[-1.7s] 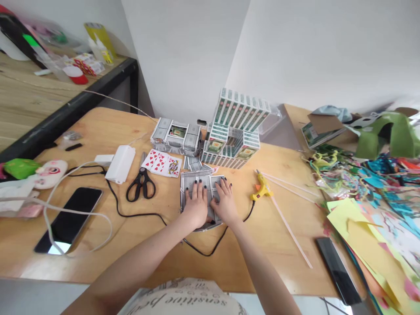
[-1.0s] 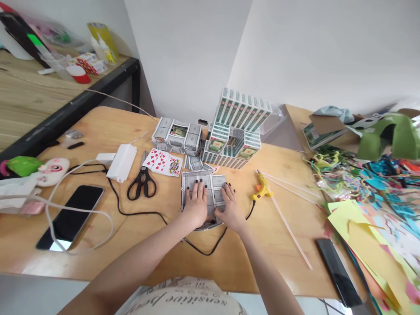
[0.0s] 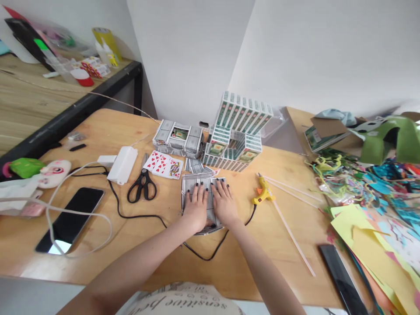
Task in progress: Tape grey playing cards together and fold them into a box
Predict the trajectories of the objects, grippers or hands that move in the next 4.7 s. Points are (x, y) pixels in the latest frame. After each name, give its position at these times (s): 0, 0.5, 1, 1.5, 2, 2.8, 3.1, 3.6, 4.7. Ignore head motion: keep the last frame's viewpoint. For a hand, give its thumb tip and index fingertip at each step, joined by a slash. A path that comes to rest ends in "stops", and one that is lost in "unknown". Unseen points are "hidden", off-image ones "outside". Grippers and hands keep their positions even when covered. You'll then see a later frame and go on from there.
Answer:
grey playing-card box panel: (204, 204) (205, 204) (204, 215) (204, 214) (205, 214) (204, 215) (205, 216) stops
left hand: (211, 223)/(207, 192) (212, 222)/(206, 192) (212, 188)/(207, 183) (208, 179)/(213, 178) (204, 176)/(211, 173) (205, 176)/(210, 174) (207, 177)/(211, 178) (203, 185)/(210, 182) (213, 212)/(214, 205)
right hand: (215, 198)/(211, 186) (217, 197)/(214, 184) (212, 188)/(218, 172) (217, 184)/(214, 181) (219, 184)/(216, 181) (218, 185)/(216, 183) (217, 184)/(213, 181) (215, 183)/(208, 180) (219, 187)/(217, 190)

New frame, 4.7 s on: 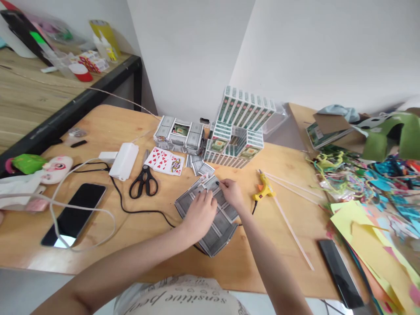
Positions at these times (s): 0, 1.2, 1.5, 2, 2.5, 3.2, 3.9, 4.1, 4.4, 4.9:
left hand: (214, 208)/(216, 201) (212, 233)/(218, 205) stops
right hand: (220, 183)/(218, 186) (219, 183)/(219, 181) (219, 202)/(219, 183) (224, 207)/(222, 189) (223, 206)/(222, 188) (223, 204)/(223, 187) (224, 205)/(223, 186) (224, 204)/(223, 186) (223, 203)/(222, 185) (226, 207)/(226, 189)

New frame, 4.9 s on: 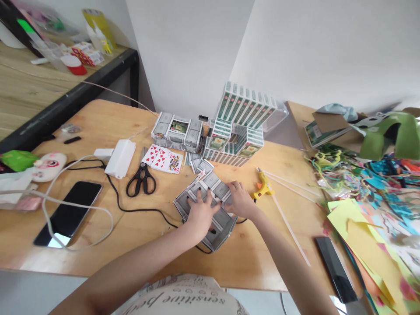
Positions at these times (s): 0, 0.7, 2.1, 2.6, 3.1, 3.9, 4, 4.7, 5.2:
left hand: (213, 230)/(220, 203) (214, 230)/(223, 206) (215, 197)/(215, 184) (193, 172)/(196, 174) (192, 171)/(194, 173) (194, 175)/(201, 174) (194, 176)/(201, 175) (195, 179)/(201, 178) (196, 177)/(201, 179)
right hand: (225, 205)/(225, 187) (233, 212)/(230, 192) (230, 191)/(236, 186) (212, 177)/(211, 174) (218, 177)/(215, 175) (218, 178)/(210, 174) (218, 178)/(210, 175) (218, 182)/(209, 178) (218, 185)/(208, 180)

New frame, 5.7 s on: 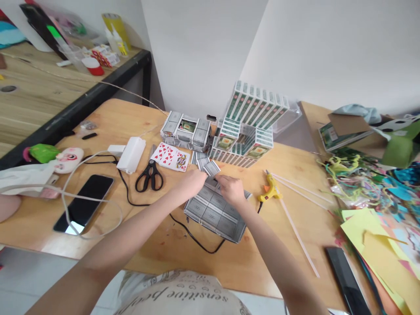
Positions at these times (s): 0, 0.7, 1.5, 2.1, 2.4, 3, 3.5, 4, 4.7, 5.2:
grey playing-card box panel: (217, 208) (216, 208) (217, 209) (216, 209) (216, 210) (213, 213) (212, 214) stops
right hand: (222, 183)/(214, 177) (222, 182)/(214, 177) (221, 182)/(214, 178) (221, 184)/(212, 178) (221, 186)/(211, 180) (217, 183)/(208, 179) (215, 183)/(207, 178) (215, 185)/(206, 181) stops

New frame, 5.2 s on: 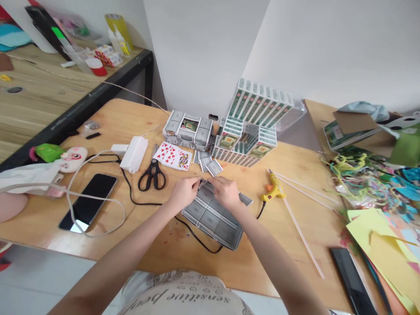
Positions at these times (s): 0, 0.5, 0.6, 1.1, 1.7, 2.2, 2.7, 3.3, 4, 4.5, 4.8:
left hand: (199, 183)/(205, 179) (199, 184)/(206, 181) (199, 184)/(206, 181) (200, 184)/(204, 180) (200, 184)/(206, 182) (201, 183)/(204, 180) (201, 183)/(205, 181) (200, 185)/(204, 183) (199, 187)/(206, 181) (199, 189)/(205, 178) (216, 213)/(219, 211)
right hand: (216, 186)/(207, 181) (216, 185)/(207, 180) (216, 185)/(207, 181) (214, 183)/(207, 181) (217, 184)/(207, 181) (216, 185)/(207, 182) (216, 185)/(207, 182) (215, 186)/(206, 182) (216, 188)/(211, 187) (214, 185)/(209, 183) (223, 188)/(222, 187)

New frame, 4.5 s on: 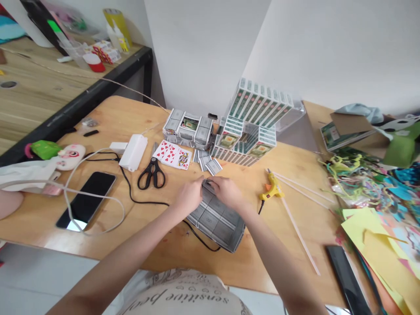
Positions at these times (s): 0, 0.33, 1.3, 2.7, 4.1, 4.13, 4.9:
grey playing-card box panel: (216, 216) (216, 219) (212, 201) stops
left hand: (199, 188)/(205, 177) (216, 211)/(219, 210) (215, 207)/(220, 192) (209, 211)/(213, 187) (200, 173)/(206, 171) (200, 173)/(206, 170) (205, 192)/(211, 188)
right hand: (214, 184)/(209, 182) (223, 187)/(221, 186) (220, 177)/(219, 179) (213, 178)/(212, 177) (212, 175)/(209, 174) (211, 174)/(209, 173) (232, 170)/(220, 173)

